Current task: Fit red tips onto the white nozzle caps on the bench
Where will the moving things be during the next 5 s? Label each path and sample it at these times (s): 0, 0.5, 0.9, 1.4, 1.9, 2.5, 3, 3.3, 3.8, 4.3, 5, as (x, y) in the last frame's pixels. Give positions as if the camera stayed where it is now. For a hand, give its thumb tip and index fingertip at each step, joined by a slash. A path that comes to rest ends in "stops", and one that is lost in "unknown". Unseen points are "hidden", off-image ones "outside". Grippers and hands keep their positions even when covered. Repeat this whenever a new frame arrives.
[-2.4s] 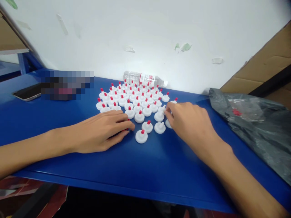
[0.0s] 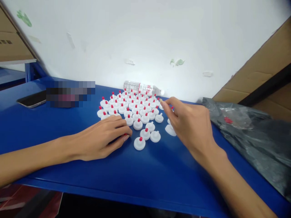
white nozzle cap: (140, 144) (140, 144) (137, 145) (136, 137) (134, 139) (157, 109) (171, 116) (166, 123) (165, 125) hidden hidden
white nozzle cap: (145, 134) (145, 134) (145, 134) (145, 134) (145, 134) (145, 134) (145, 134) (145, 134) (145, 134) (145, 134) (137, 123)
small red tip: (140, 139) (140, 139) (136, 138) (128, 136) (124, 134) hidden hidden hidden hidden hidden hidden
small red tip: (146, 130) (146, 130) (146, 130) (146, 130) (146, 130) (146, 130) (146, 130) (146, 130) (146, 130) (146, 130) (143, 122)
left hand: (126, 136)/(130, 139) (127, 144)/(137, 136) (128, 144)/(144, 138) (125, 137)/(132, 135) (125, 135)/(125, 135) (117, 128)/(113, 136) (125, 140)/(127, 142) (125, 136)/(127, 138) (125, 134)/(129, 135) (126, 134)/(129, 135) (124, 133)/(133, 130)
right hand: (164, 104)/(168, 111) (159, 114)/(166, 119) (157, 109)/(166, 119) (130, 149)/(132, 128) (130, 142)/(131, 134) (159, 112)/(153, 105) (165, 115)/(168, 114) (164, 117)/(167, 119) (160, 117)/(166, 120) (147, 128)/(150, 126) (143, 126)/(140, 124)

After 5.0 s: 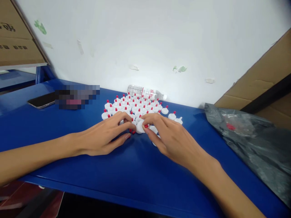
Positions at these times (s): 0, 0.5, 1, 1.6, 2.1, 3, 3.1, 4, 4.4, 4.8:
white nozzle cap: (141, 127) (136, 130) (137, 139) (136, 135) (157, 121) (164, 121) (164, 121) (160, 125) stops
small red tip: (146, 126) (136, 130) (127, 134) hidden hidden hidden hidden hidden hidden hidden
left hand: (127, 135)/(136, 133) (132, 146)/(132, 138) (129, 138)/(131, 136) (124, 140)/(123, 146) (128, 140)/(130, 144) (129, 141)/(131, 144) (130, 141)/(131, 144) stops
right hand: (146, 129)/(143, 128) (140, 138)/(132, 136) (133, 142)/(131, 134) (135, 140)/(127, 142) (155, 120)/(155, 117) (158, 119)/(164, 122) (158, 119)/(164, 123) (158, 119)/(163, 120) (155, 123)/(158, 123) (155, 123)/(158, 122)

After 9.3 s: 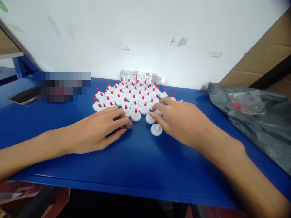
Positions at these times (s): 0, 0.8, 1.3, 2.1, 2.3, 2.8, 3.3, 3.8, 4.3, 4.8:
white nozzle cap: (135, 116) (135, 116) (135, 116) (135, 116) (135, 116) (135, 116) (136, 116) (141, 112) (140, 112) (134, 123)
small red tip: (136, 111) (136, 111) (136, 111) (136, 111) (136, 111) (136, 111) (135, 106) (138, 109) (136, 108) (127, 123)
left hand: (124, 130)/(129, 130) (124, 130)/(129, 129) (124, 130)/(129, 130) (120, 123)/(127, 125) (119, 123)/(133, 115) (125, 137)/(140, 114) (122, 133)/(138, 112) (118, 134)/(140, 115) (116, 130)/(136, 114) (122, 125)/(129, 122)
right hand: (152, 113)/(157, 114) (152, 116)/(156, 116) (153, 115)/(156, 115) (166, 100)/(159, 97) (165, 99)/(161, 98) (165, 103)/(160, 102) (169, 101)/(168, 100) (137, 121)/(140, 105) (137, 117)/(140, 109) (128, 129)/(136, 118)

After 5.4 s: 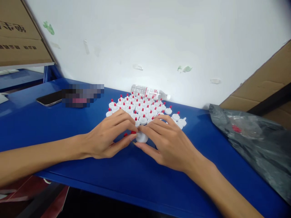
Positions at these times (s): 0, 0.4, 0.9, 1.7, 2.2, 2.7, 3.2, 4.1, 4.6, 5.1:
white nozzle cap: (141, 137) (142, 140) (153, 124) hidden hidden hidden hidden hidden hidden hidden
white nozzle cap: (136, 123) (136, 123) (136, 123) (135, 124) (133, 129) (140, 133) (142, 137) (140, 139) (140, 134) (137, 134)
small red tip: (136, 119) (136, 119) (136, 119) hidden hidden hidden (132, 132) hidden hidden hidden
left hand: (135, 136)/(138, 136) (135, 139)/(135, 141) (133, 134)/(134, 137) (132, 127)/(143, 122) (132, 126)/(141, 123) (133, 131)/(137, 131) (137, 137)/(134, 132) (133, 135)/(125, 143) (133, 131)/(121, 144) (131, 127)/(121, 146)
right hand: (136, 143)/(139, 134) (136, 144)/(140, 136) (155, 126)/(150, 119) (146, 136)/(148, 135) (145, 137)/(146, 133) (140, 141)/(138, 119) (136, 142)/(138, 134) (137, 141)/(136, 135) (137, 138)/(134, 136) (140, 142)/(130, 137)

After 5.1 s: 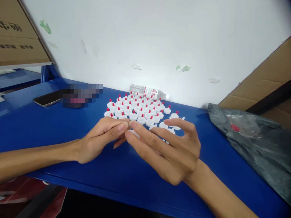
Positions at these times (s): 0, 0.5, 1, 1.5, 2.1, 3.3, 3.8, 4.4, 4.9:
white nozzle cap: (134, 134) (152, 120) (151, 132) (142, 143) stops
left hand: (129, 127)/(119, 146) (129, 129)/(126, 136) (132, 135)/(135, 136) stops
right hand: (138, 142)/(128, 137) (154, 128)/(149, 123) (148, 129)/(147, 131) (138, 142)/(140, 143) (140, 142)/(139, 142) (142, 139)/(140, 140) (142, 140)/(141, 140) (142, 139)/(141, 140) (143, 141)/(143, 142)

